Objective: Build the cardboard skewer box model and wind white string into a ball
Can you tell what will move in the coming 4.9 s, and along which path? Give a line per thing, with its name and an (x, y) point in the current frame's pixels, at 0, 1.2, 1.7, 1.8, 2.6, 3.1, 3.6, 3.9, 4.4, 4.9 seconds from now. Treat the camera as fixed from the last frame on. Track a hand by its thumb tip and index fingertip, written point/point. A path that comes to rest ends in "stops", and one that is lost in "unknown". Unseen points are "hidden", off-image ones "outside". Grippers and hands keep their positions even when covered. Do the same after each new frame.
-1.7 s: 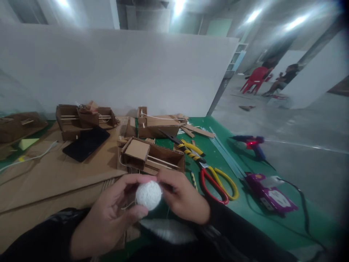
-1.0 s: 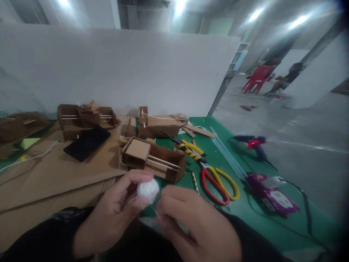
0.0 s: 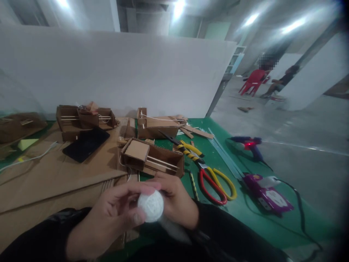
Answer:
white string ball: (151, 206) (149, 202) (143, 189) (142, 187) (152, 204) (153, 226) (145, 183) (148, 194) (151, 203) (148, 197)
left hand: (144, 210)/(151, 192) (149, 212)/(150, 184) (143, 192)/(141, 175) (142, 190)/(140, 174) (148, 212)/(150, 192) (141, 226)/(152, 206) (143, 184)/(144, 165) (147, 197)/(149, 183) (149, 207)/(150, 185) (146, 206)/(147, 185)
right hand: (143, 192)/(141, 194) (158, 177)/(155, 182) (148, 199)/(144, 206) (151, 205)/(148, 210) (155, 187)/(154, 189) (149, 188)/(155, 197) (153, 219)/(158, 226) (160, 214)/(164, 227) (152, 182)/(155, 182) (145, 194)/(150, 196)

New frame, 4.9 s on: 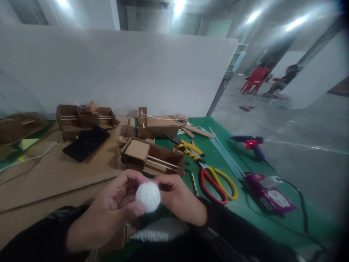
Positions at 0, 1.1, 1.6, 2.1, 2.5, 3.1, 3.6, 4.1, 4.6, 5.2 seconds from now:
white string ball: (148, 197) (154, 208) (152, 198) (147, 186) (150, 194) (153, 203) (146, 186) (151, 202) (150, 200) (147, 192)
left hand: (145, 206)/(147, 185) (149, 214)/(151, 194) (147, 206)/(149, 186) (146, 188)/(149, 172) (150, 199)/(152, 183) (150, 211)/(155, 185) (147, 189)/(144, 172) (153, 214)/(151, 187) (151, 214)/(155, 184) (150, 201)/(149, 180)
right hand: (145, 194)/(150, 196) (156, 185)/(153, 188) (150, 181)/(149, 184) (160, 200)/(158, 206) (160, 208)/(157, 217) (157, 176)/(154, 180) (159, 215)/(159, 222) (161, 187)/(156, 192) (154, 186)/(149, 192) (162, 213)/(161, 225)

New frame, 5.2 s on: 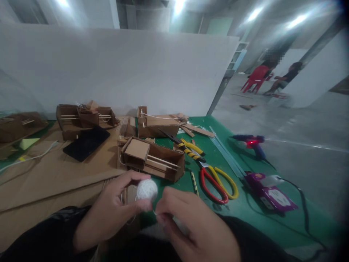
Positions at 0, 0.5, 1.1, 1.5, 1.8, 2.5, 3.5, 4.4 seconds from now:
white string ball: (147, 191) (150, 203) (142, 190) (146, 203) (149, 204) (141, 191) (150, 197) (146, 201)
left hand: (150, 201)/(149, 180) (151, 218)/(150, 176) (150, 200)/(143, 177) (151, 226)/(148, 189) (153, 221)/(149, 189) (146, 203)/(141, 182) (148, 210)/(152, 185) (150, 213)/(146, 189)
right hand: (162, 213)/(161, 225) (156, 179)/(153, 185) (148, 217)/(149, 227) (160, 204)/(154, 210) (159, 180)/(155, 187) (147, 222)/(149, 234) (152, 179)/(147, 182) (160, 197)/(151, 201)

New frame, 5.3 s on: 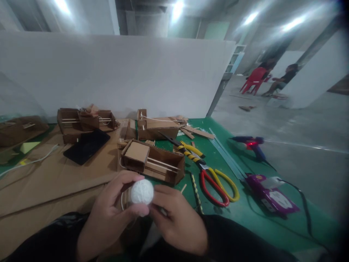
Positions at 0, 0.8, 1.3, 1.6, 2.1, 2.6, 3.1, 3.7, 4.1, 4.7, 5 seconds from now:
white string ball: (142, 194) (147, 205) (145, 207) (139, 196) (143, 199) (150, 206) (147, 198) (147, 203) (154, 217) (143, 187) (148, 193)
tapered white string spool: hidden (154, 230) (149, 235) (149, 235) (149, 235) (149, 235) (149, 235) (149, 235) (166, 224) (171, 233) (171, 233)
left hand: (146, 202)/(141, 180) (152, 226)/(145, 195) (148, 227)/(147, 191) (147, 208)/(137, 185) (149, 211)/(152, 186) (148, 217)/(148, 193) (144, 208)/(142, 186) (147, 208)/(156, 189) (148, 230)/(151, 207) (141, 191)/(138, 178) (146, 198)/(149, 182)
right hand: (146, 207)/(146, 216) (159, 187)/(152, 193) (149, 196)/(146, 206) (141, 220)/(142, 230) (156, 207)/(147, 214) (156, 189)/(152, 194) (151, 192)/(149, 202) (164, 206)/(160, 219) (161, 184)/(158, 188) (152, 213)/(151, 221) (161, 211)/(162, 224)

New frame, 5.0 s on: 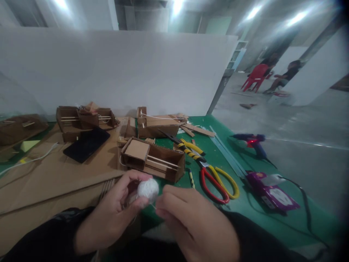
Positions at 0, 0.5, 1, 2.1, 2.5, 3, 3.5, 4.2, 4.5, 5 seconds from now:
white string ball: (148, 191) (153, 210) (148, 195) (152, 205) (148, 198) (146, 196) (146, 200) (150, 205) (144, 190) (149, 205)
left hand: (146, 196)/(149, 180) (147, 214)/(151, 190) (144, 200)/(144, 183) (149, 209)/(146, 192) (147, 199)/(143, 187) (146, 191)/(142, 186) (151, 203)/(150, 189) (147, 214)/(147, 193) (146, 193)/(142, 178) (155, 217)/(154, 199)
right hand: (161, 208)/(162, 221) (159, 188)/(156, 191) (153, 194)/(153, 202) (153, 181)/(153, 185) (153, 192)/(151, 198) (159, 216)/(159, 225) (155, 197)/(154, 201) (154, 179)/(153, 182) (151, 209)/(149, 212) (159, 208)/(154, 214)

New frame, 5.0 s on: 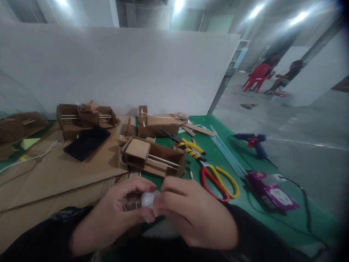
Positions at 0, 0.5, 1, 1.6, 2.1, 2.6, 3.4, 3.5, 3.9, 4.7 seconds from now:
white string ball: (150, 204) (150, 198) (150, 193) (151, 193) (156, 208) (149, 189) (152, 205) (153, 206) (152, 204) (150, 201)
left hand: (156, 215)/(155, 197) (150, 208)/(150, 186) (146, 197)/(144, 176) (150, 195)/(153, 181) (151, 215)/(153, 195) (146, 191)/(144, 177) (151, 209)/(156, 190) (152, 212)/(155, 190) (146, 211)/(150, 192) (152, 206)/(152, 189)
right hand: (160, 206)/(155, 213) (158, 177)/(155, 181) (153, 197)/(152, 206) (162, 216)/(163, 228) (159, 178)/(156, 182) (156, 204)/(155, 210) (158, 203)/(157, 206) (158, 199)/(155, 198) (151, 181)/(154, 186) (162, 199)/(155, 205)

